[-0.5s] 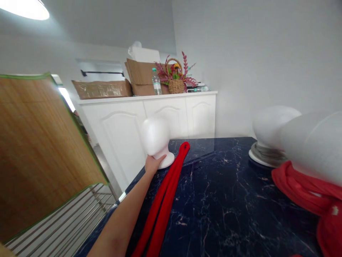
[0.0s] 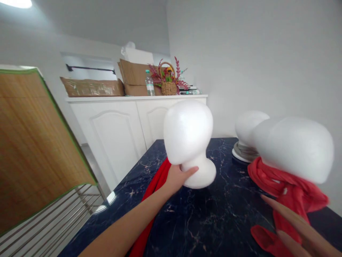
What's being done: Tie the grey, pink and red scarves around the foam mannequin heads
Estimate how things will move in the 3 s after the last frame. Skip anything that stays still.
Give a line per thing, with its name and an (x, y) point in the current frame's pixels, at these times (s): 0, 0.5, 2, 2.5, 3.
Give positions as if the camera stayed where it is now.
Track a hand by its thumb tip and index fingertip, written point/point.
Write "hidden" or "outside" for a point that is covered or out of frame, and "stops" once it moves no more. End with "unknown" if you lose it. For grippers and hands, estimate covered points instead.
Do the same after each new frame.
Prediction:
white foam mannequin head: (189, 141) (216, 164) (225, 168) stops
red scarf: (158, 182) (158, 182) (156, 180) (162, 175) (184, 203)
left hand: (196, 168)/(188, 156) (215, 207)/(202, 177) (183, 140)/(181, 140) (166, 119)/(170, 120) (186, 83)/(201, 67)

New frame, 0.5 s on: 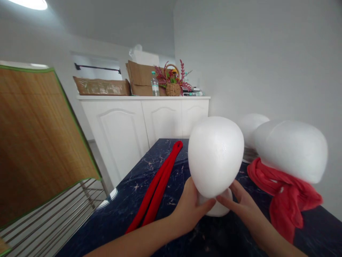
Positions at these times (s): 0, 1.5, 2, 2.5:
white foam mannequin head: (216, 161) (225, 166) stops
red scarf: (160, 186) (158, 177) (164, 172) (190, 179)
left hand: (214, 201)/(203, 173) (185, 140)/(183, 139) (170, 119)/(174, 120) (195, 88)/(207, 75)

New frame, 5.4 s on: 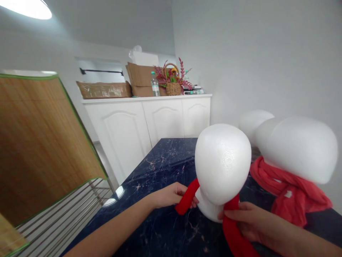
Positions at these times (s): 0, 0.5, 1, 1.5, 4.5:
red scarf: (231, 218) (210, 226) (217, 234) (218, 237) (228, 234)
left hand: (194, 205)/(198, 205) (204, 216)/(212, 206) (204, 207)/(208, 205) (202, 205)/(204, 205) unknown

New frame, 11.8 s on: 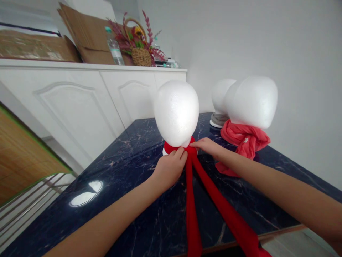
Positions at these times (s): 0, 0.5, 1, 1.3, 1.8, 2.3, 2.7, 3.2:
red scarf: (193, 164) (194, 164) (185, 175) (184, 177) (182, 178) (166, 159) (169, 161) (163, 164)
left hand: (183, 160)/(184, 156) (182, 160)/(184, 159) (165, 167)/(169, 171) (170, 164)/(177, 165) (164, 167)/(176, 171) unknown
right hand: (190, 145)/(196, 150) (194, 143)/(197, 146) (201, 130)/(204, 135) (197, 147)/(204, 147) (195, 156)/(195, 157) (217, 138)/(216, 139) (210, 149)/(209, 147) (184, 166)/(182, 168)

